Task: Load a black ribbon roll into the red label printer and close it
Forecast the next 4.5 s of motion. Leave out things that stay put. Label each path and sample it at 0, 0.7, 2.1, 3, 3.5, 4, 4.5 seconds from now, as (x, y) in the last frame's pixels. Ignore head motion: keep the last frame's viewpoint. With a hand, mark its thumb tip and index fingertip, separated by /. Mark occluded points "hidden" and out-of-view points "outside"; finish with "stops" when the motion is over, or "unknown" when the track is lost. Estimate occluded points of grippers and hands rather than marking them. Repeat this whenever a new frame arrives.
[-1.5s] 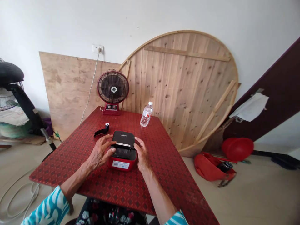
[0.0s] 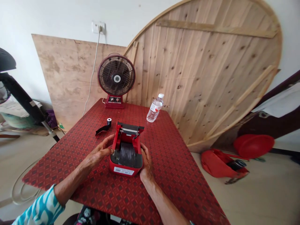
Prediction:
black ribbon roll with white core: (109, 122) (109, 122) hidden (105, 124) (123, 141) stops
left hand: (113, 151)/(118, 135) (125, 144)/(130, 146) (120, 118)/(120, 116) (105, 126)/(106, 122) (123, 147)/(127, 139) (126, 145)/(130, 140) (127, 145)/(128, 145)

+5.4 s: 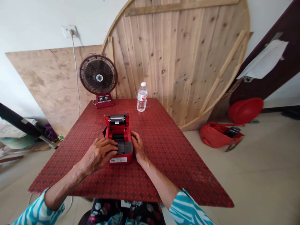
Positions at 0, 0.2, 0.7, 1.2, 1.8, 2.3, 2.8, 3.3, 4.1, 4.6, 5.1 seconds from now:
red label printer with black lid: (120, 142) (119, 142) (118, 143) (119, 143) (120, 144) (120, 143) (119, 146) (118, 146) (125, 145) (125, 146) (122, 145)
black ribbon roll with white core: hidden hidden (111, 120) (111, 120) (111, 120) (111, 120) (111, 120) (111, 120) (111, 120) (112, 120) (94, 112)
black ribbon roll with white core: (119, 137) (119, 137) (119, 137) (119, 137) (119, 137) (119, 137) (119, 138) (119, 137) (106, 123) (104, 122) (103, 121)
left hand: (116, 152)/(118, 151) (116, 155)/(118, 151) (111, 155)/(115, 146) (103, 146)/(109, 141) (106, 145)/(108, 133) (106, 145)/(109, 133) (119, 138)/(123, 139) (117, 139)/(123, 132) (104, 123)/(107, 119) (115, 119)/(115, 119) (95, 111)/(98, 107)
right hand: (132, 136)/(130, 131) (132, 121)/(130, 118) (130, 133)/(128, 131) (131, 134)/(130, 128) (132, 134)/(130, 131) (132, 134)/(130, 131) (132, 134)/(129, 130) (132, 135)/(129, 131) (133, 139)/(131, 135) (135, 137)/(132, 134) (133, 135)/(130, 132)

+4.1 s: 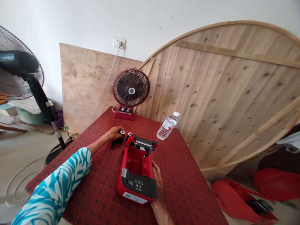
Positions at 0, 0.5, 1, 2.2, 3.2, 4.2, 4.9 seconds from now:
red label printer with black lid: (138, 173) (137, 174) (135, 172) (131, 169) (132, 167) (134, 166) (134, 165)
black ribbon roll with white core: (129, 136) (129, 135) (120, 123) (135, 162) stops
left hand: (120, 136)/(124, 132) (132, 136)/(131, 135) (121, 123)/(123, 118) (133, 163)/(137, 161) (133, 135)/(132, 128) (136, 183)/(138, 185) (129, 194)/(136, 197)
right hand: (151, 171)/(147, 163) (153, 169)/(148, 162) (153, 167)/(148, 160) (150, 165)/(147, 157) (152, 164)/(148, 157) (152, 164)/(147, 157) (158, 146)/(153, 139)

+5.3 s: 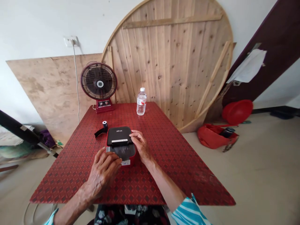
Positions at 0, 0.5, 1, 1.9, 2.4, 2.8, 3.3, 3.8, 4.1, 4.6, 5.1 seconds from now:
black ribbon roll with white core: hidden hidden hidden hidden hidden (121, 142) (121, 142) (119, 140) (119, 139) (121, 138) (84, 129)
left hand: (118, 164)/(123, 162) (111, 154)/(112, 146) (108, 147)/(107, 138) (109, 149)/(111, 137) (108, 147)/(109, 138) (109, 149)/(110, 137) (108, 145)/(108, 136) (120, 141)/(124, 139) (119, 142)/(124, 138) (119, 141)/(124, 137) (86, 131)/(82, 125)

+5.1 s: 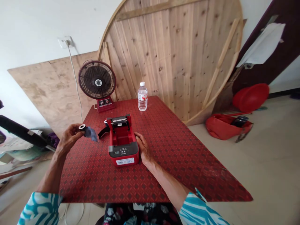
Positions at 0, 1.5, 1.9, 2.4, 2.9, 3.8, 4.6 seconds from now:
black ribbon roll with white core: (84, 130) (103, 122) (101, 126) (98, 130) stops
black ribbon roll with white core: (106, 124) hidden (99, 128) (122, 136) (122, 137) (123, 138) hidden
left hand: (86, 132)/(82, 127) (104, 122)/(102, 121) (97, 128)/(99, 125) (124, 139)/(125, 135) (125, 139)/(126, 139) (122, 154)/(124, 154) (121, 159)/(124, 154)
right hand: (136, 137)/(133, 133) (136, 137)/(133, 133) (136, 137)/(133, 133) (136, 136)/(132, 133) (136, 136)/(132, 133) (135, 137)/(132, 133) (133, 131)/(130, 132)

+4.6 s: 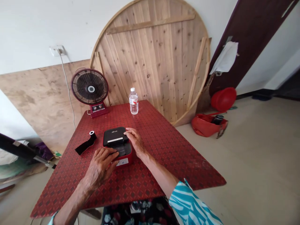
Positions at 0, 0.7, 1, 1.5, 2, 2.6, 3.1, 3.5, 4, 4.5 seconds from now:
left hand: (117, 161)/(120, 155) (108, 156)/(110, 148) (102, 149)/(103, 142) (107, 150)/(106, 138) (106, 150)/(104, 139) (106, 150)/(105, 139) (105, 149)/(104, 138) (106, 149)/(104, 138) (117, 139)/(118, 137) (118, 142)/(121, 140)

